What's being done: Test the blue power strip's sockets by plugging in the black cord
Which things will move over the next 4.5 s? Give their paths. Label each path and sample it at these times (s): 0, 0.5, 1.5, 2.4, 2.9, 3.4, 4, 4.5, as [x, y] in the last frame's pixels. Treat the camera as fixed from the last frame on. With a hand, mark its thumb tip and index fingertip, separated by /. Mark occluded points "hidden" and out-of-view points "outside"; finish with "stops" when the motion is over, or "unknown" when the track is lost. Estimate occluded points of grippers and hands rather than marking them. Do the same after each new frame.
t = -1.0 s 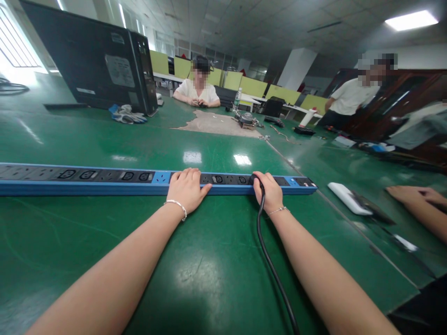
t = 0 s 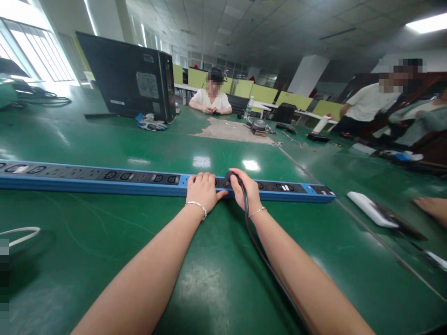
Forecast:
black power cord with plug: [251, 237] [242, 237] [232, 241] [227, 243] [237, 239] [178, 241] stops
left hand: [226, 190]/[215, 177] [223, 189]/[215, 178] [222, 188]/[215, 178] [233, 178]/[230, 178] [237, 163]/[231, 160] [183, 172]/[177, 174] [190, 176]/[183, 173] [191, 175]/[184, 174]
right hand: [232, 176]/[228, 171] [227, 179]/[224, 172] [224, 185]/[223, 176] [231, 193]/[229, 179] [232, 196]/[229, 179] unknown

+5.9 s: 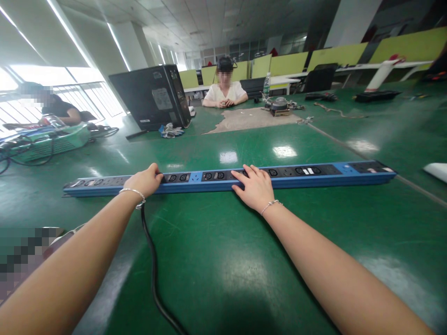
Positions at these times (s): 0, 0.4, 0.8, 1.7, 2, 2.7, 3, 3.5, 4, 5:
black power cord with plug: [149, 240] [149, 236] [151, 229] [179, 234] [183, 237] [184, 232] [205, 231] [216, 230] [222, 235] [225, 227]
left hand: [162, 174]/[158, 175] [161, 174]/[157, 175] [147, 162]/[143, 162] [197, 171]/[193, 172] [198, 171]/[193, 173] [195, 161]/[189, 162] [220, 166]/[216, 168] [231, 166]/[227, 166] [235, 169]/[231, 167] [226, 182]/[223, 170]
right hand: [233, 186]/[233, 173] [234, 186]/[233, 173] [234, 186]/[233, 173] [234, 186]/[232, 173] [234, 185]/[236, 169] [251, 185]/[257, 168] [252, 185]/[257, 168] [251, 185]/[256, 167] [251, 185]/[257, 167] [229, 171]/[233, 171]

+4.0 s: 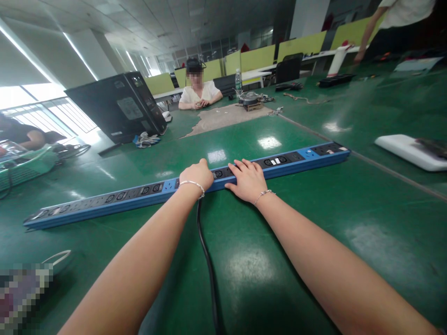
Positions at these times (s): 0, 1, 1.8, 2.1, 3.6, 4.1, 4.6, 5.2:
black power cord with plug: [202, 238] [204, 230] [211, 232] [212, 232] [253, 209] [305, 220] [283, 221] [279, 218]
left hand: [206, 170]/[204, 169] [199, 185]/[197, 173] [203, 186]/[197, 173] [202, 186]/[197, 173] [201, 182]/[200, 172] [201, 182]/[200, 171] [202, 181]/[200, 172] [205, 184]/[201, 172]
right hand: [225, 183]/[229, 165] [200, 173]/[205, 172] [203, 173]/[207, 172] [203, 173]/[206, 173] [233, 133]/[234, 130] [268, 150]/[273, 156] [255, 159]/[264, 159] [254, 161]/[261, 161]

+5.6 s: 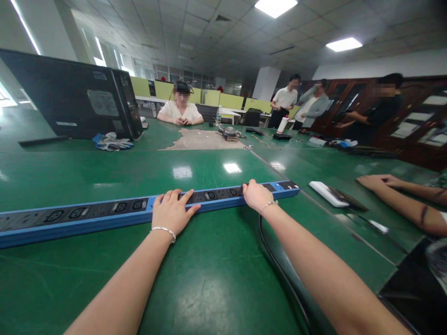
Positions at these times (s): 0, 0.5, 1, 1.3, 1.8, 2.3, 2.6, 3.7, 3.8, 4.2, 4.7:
black power cord with plug: [263, 240] [304, 243] [303, 245] [302, 245] [307, 238] [311, 241] [308, 238] [309, 233] [306, 234] [299, 235] [297, 235]
right hand: [245, 184]/[250, 188] [275, 175]/[276, 183] [271, 183]/[274, 188] [270, 183]/[274, 186] [281, 172]/[284, 177] [280, 181]/[283, 186] [278, 182]/[281, 186] [281, 174]/[283, 180] [277, 176]/[279, 183] [271, 180]/[275, 185] [268, 183]/[272, 187]

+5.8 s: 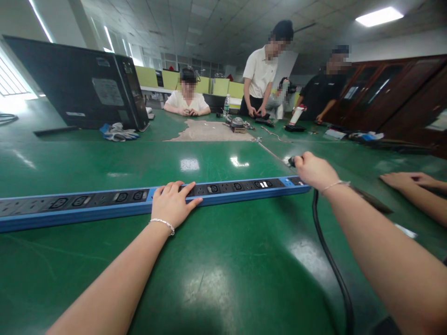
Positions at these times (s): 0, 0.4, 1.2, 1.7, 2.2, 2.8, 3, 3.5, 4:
black power cord with plug: [295, 239] [291, 242] [276, 245] [286, 239] [234, 244] [218, 242] [214, 242] [212, 242] [209, 244]
left hand: [199, 197]/[193, 184] [199, 198]/[193, 184] [199, 197]/[193, 184] [200, 198]/[193, 184] [200, 198]/[194, 184] [199, 198]/[193, 184] [197, 198]/[193, 185] [193, 193]/[190, 182] [205, 183]/[203, 183]

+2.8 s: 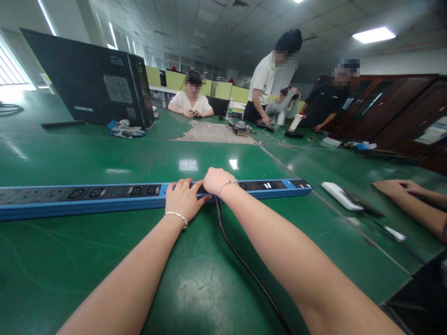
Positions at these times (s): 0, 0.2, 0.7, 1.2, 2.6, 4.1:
black power cord with plug: [226, 237] [222, 238] [220, 237] [217, 239] [155, 246] [92, 271]
left hand: [209, 196]/[203, 182] [207, 195]/[202, 183] [204, 190]/[200, 180] [215, 181]/[211, 182] [169, 181]/[159, 181] [115, 183]/[105, 184]
right hand: [206, 183]/[208, 180] [206, 183]/[208, 180] [210, 178]/[211, 183] [228, 185]/[224, 180] [228, 186]/[224, 181] [225, 187]/[220, 182]

